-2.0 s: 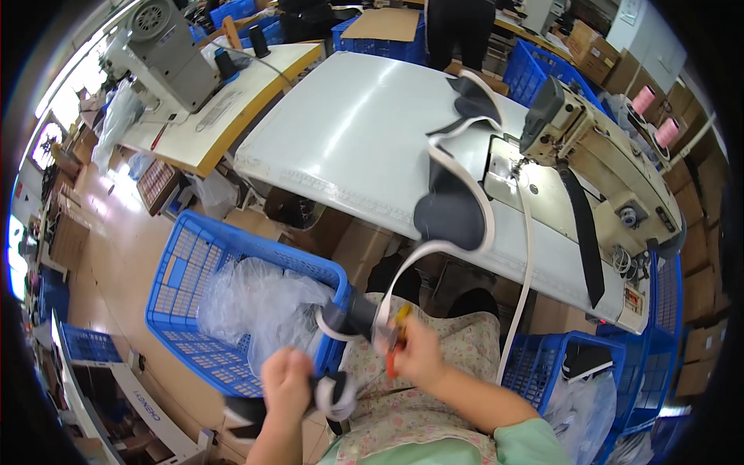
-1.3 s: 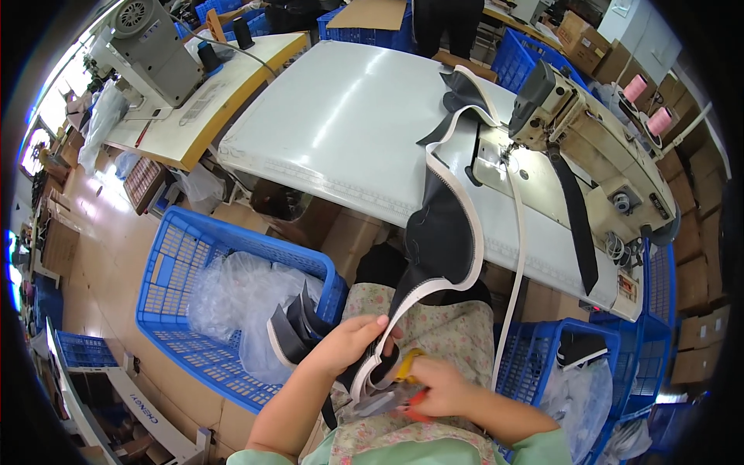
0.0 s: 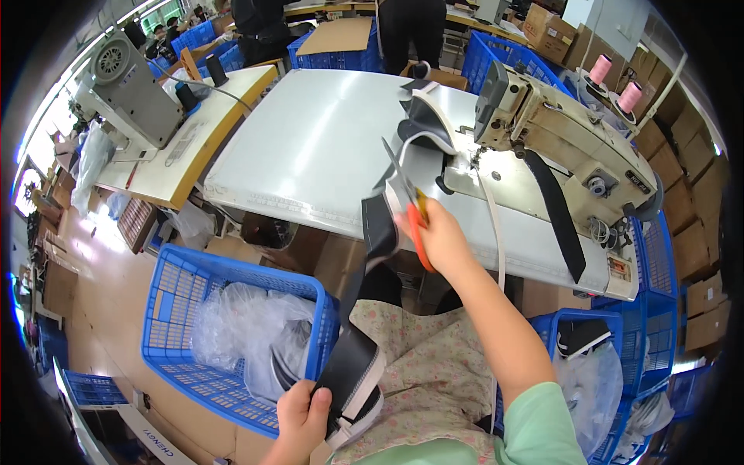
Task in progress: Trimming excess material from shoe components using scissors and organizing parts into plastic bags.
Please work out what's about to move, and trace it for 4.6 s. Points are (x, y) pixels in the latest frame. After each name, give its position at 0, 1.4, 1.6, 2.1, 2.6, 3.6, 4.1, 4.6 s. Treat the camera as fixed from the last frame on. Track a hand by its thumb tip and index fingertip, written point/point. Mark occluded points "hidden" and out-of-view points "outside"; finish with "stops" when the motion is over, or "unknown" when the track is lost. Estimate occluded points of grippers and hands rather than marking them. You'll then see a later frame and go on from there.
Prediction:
scissors with orange and yellow handles: (414, 200) (441, 381) (467, 376) (453, 380) (425, 211) (359, 397) (448, 374) (458, 379)
chain of black shoe pieces joined by white binding: (381, 223) (402, 242) (410, 238) (416, 238) (381, 231) (410, 247) (409, 244) (420, 242)
stack of black shoe pieces with white trim: (331, 405) (300, 371) (311, 352) (315, 356) (338, 403) (309, 351) (309, 351) (319, 347)
left hand: (327, 389)/(320, 396) (352, 338)/(349, 353) (371, 340)/(359, 355) (384, 344)/(369, 357) (334, 393)/(326, 401) (345, 331)/(350, 339) (361, 335)/(364, 350) (387, 344)/(379, 354)
right hand: (400, 223)/(420, 218) (436, 411)/(434, 375) (468, 408)/(483, 381) (454, 406)/(485, 388) (404, 227)/(423, 227) (366, 387)/(374, 379) (443, 408)/(452, 377) (457, 408)/(481, 385)

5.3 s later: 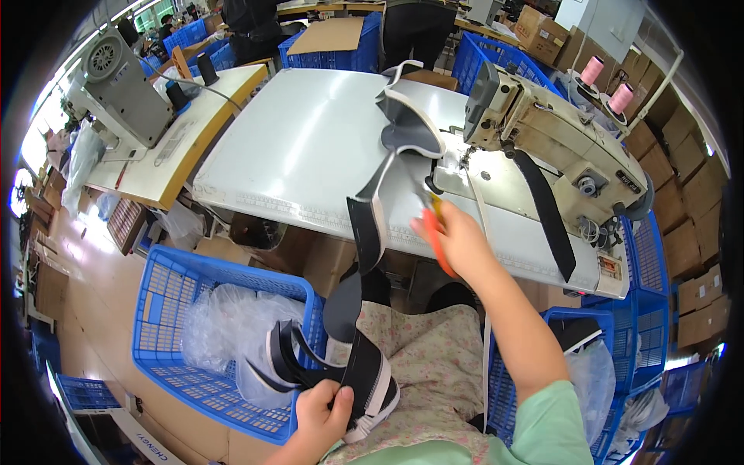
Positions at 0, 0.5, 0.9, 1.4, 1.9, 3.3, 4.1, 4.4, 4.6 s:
scissors with orange and yellow handles: (431, 212) (375, 269) (361, 399) (450, 385) (444, 382) (373, 385) (461, 374) (453, 373) (461, 375)
chain of black shoe pieces joined by white binding: (367, 232) (393, 186) (400, 256) (383, 236) (390, 240) (420, 243) (410, 237) stops
stack of black shoe pieces with white trim: (320, 378) (323, 411) (291, 363) (300, 365) (308, 360) (297, 359) (309, 360) stops
left hand: (348, 388)/(339, 398) (292, 407)/(304, 419) (325, 343)/(334, 352) (350, 344)/(352, 356) (366, 348)/(361, 357) (340, 328)/(352, 328) (374, 342)/(368, 352) (377, 343)/(368, 353) (367, 346)/(361, 356)
right hand: (411, 229)/(433, 227) (369, 282)/(376, 271) (361, 395)/(365, 385) (453, 414)/(461, 389) (444, 405)/(466, 391) (372, 384)/(377, 378) (464, 404)/(491, 379) (454, 398)/(483, 380) (464, 397)/(486, 384)

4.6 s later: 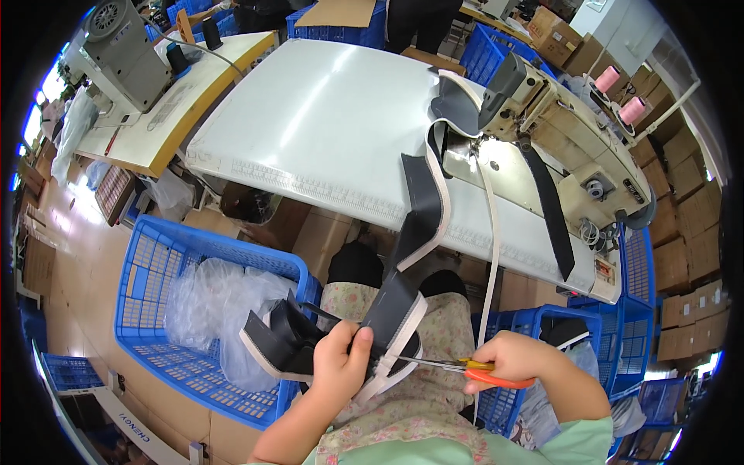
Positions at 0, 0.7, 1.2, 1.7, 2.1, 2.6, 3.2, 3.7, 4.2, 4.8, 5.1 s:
scissors with orange and yellow handles: (463, 367) (406, 181) (366, 377) (444, 370) (454, 368) (454, 364) (455, 363) (481, 274) (377, 147) (366, 379) (382, 386)
chain of black shoe pieces joined by white binding: (423, 216) (372, 223) (426, 231) (431, 232) (433, 226) (433, 225) (432, 226) (414, 209) (358, 193) (420, 231) (425, 230)
stack of black shoe pieces with white trim: (302, 343) (328, 383) (287, 341) (295, 348) (307, 343) (307, 341) (309, 342) (320, 349) (322, 366) (288, 339) (293, 341)
left hand: (369, 332)/(361, 342) (293, 382)/(304, 393) (337, 318)/(341, 329) (367, 326)/(371, 333) (381, 329)/(373, 334) (382, 330)/(373, 331) (381, 329)/(372, 333) (348, 347)/(344, 354) (321, 387)/(321, 397) (342, 315)/(342, 329) (360, 324)/(363, 333)
right hand: (466, 391)/(486, 378) (384, 213)/(391, 204) (366, 375)/(370, 365) (441, 405)/(449, 376) (453, 395)/(475, 376) (455, 393)/(482, 373) (454, 392)/(483, 374) (471, 306)/(490, 296) (369, 176)/(378, 171) (368, 373)/(369, 362) (383, 385)/(393, 371)

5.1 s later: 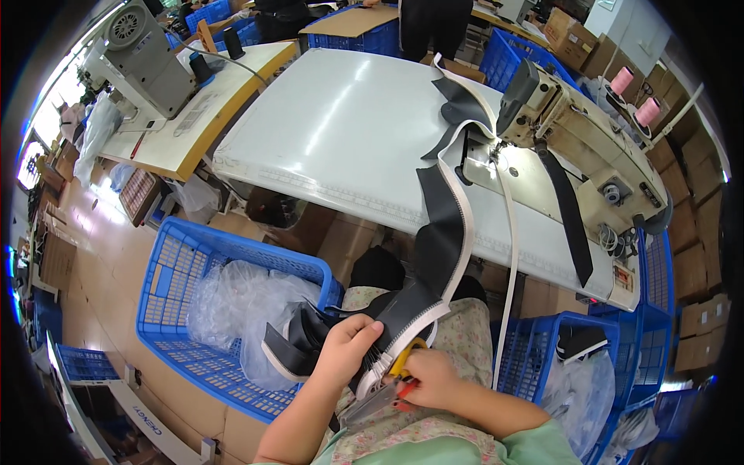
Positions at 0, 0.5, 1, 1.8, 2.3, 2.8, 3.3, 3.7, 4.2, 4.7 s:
scissors with orange and yellow handles: (396, 386) (472, 377) (460, 379) (499, 250) (431, 175) (381, 380) (465, 373) (466, 373) (464, 377) (514, 299)
chain of black shoe pieces joined by white binding: (442, 235) (436, 226) (435, 231) (409, 208) (408, 206) (442, 234) (444, 228) (445, 227) (443, 226) (437, 217)
stack of black shoe pieces with white trim: (312, 341) (329, 339) (331, 340) (343, 342) (342, 359) (305, 342) (312, 342) (325, 335) (325, 334) (315, 341)
left hand: (378, 326)/(379, 335) (390, 331)/(393, 326) (392, 332)/(393, 324) (360, 354)/(359, 354) (322, 374)/(324, 369) (361, 320)/(360, 330) (373, 325)/(370, 340) (393, 329)/(385, 340) (394, 333)/(386, 344) (378, 337)/(372, 349)
right hand: (397, 386)/(407, 372) (471, 407)/(490, 385) (452, 401)/(477, 393) (479, 269)/(496, 271) (416, 196)/(427, 192) (383, 376)/(387, 368) (459, 405)/(471, 375) (463, 400)/(490, 382) (459, 402)/(492, 392) (492, 318)/(504, 308)

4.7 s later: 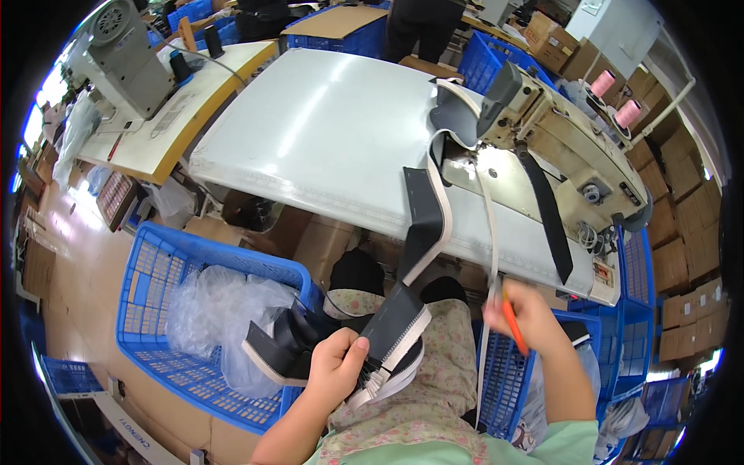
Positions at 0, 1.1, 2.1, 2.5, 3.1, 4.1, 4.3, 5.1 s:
scissors with orange and yellow handles: (502, 300) (454, 200) (456, 224) (394, 316) (442, 367) (482, 296) (439, 199) (361, 386)
chain of black shoe pieces joined by white binding: (425, 219) (419, 209) (419, 211) (438, 169) (415, 215) (412, 210) (404, 210) (434, 233)
stack of black shoe pieces with white trim: (306, 346) (199, 382) (269, 322) (280, 326) stops
small stack of black shoe pieces with white trim: hidden hidden hidden hidden hidden (375, 386) (361, 405) (312, 356)
left hand: (367, 340)/(361, 352) (172, 337)/(181, 367) (220, 306)/(226, 302) (370, 233)/(387, 242) (358, 303)/(346, 315) (355, 349)/(341, 357) (341, 372)/(325, 381) (357, 307)/(364, 316)
right hand: (481, 319)/(492, 309) (440, 223)/(450, 215) (427, 240)/(436, 230) (389, 331)/(385, 307) (437, 396)/(444, 371) (460, 316)/(476, 310) (423, 212)/(439, 212) (370, 380)/(373, 371)

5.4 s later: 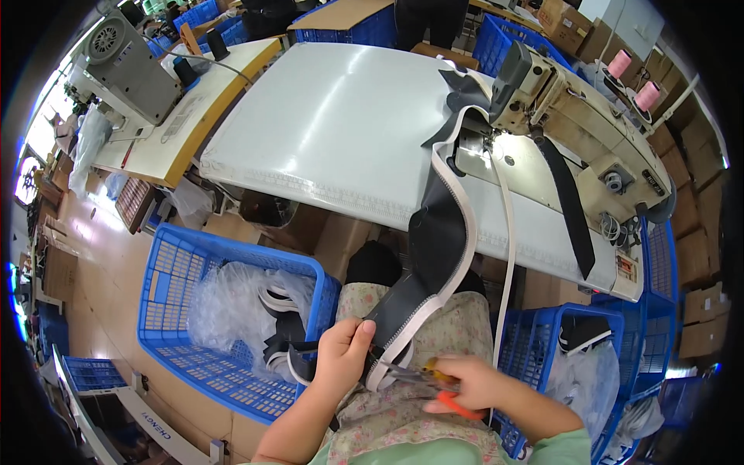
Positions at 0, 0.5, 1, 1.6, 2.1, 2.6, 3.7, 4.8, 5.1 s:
scissors with orange and yellow handles: (432, 381) (460, 377) (504, 349) (377, 259) (363, 391) (465, 374) (450, 373) (348, 273) (332, 380)
chain of black shoe pieces joined by white binding: (441, 232) (450, 223) (443, 208) (438, 159) (445, 232) (444, 214) (444, 215) (390, 164) (363, 210)
small stack of black shoe pieces with white trim: (312, 358) (316, 359) (322, 358) (338, 405) (311, 351) (305, 349) (310, 349) (315, 395) (289, 359)
left hand: (372, 323)/(372, 336) (397, 332)/(380, 348) (378, 353)/(363, 366) (310, 380)/(317, 395) (361, 308)/(367, 321) (383, 325)/(376, 329) (387, 328)/(378, 334) (252, 358)/(271, 378) (306, 310)/(329, 331)
right hand: (425, 410)/(434, 377) (457, 406)/(484, 385) (494, 372)/(511, 356) (369, 265)/(379, 253) (374, 383)/(381, 373) (459, 404)/(476, 380) (446, 400)/(474, 383) (365, 288)/(369, 273) (345, 375)/(354, 360)

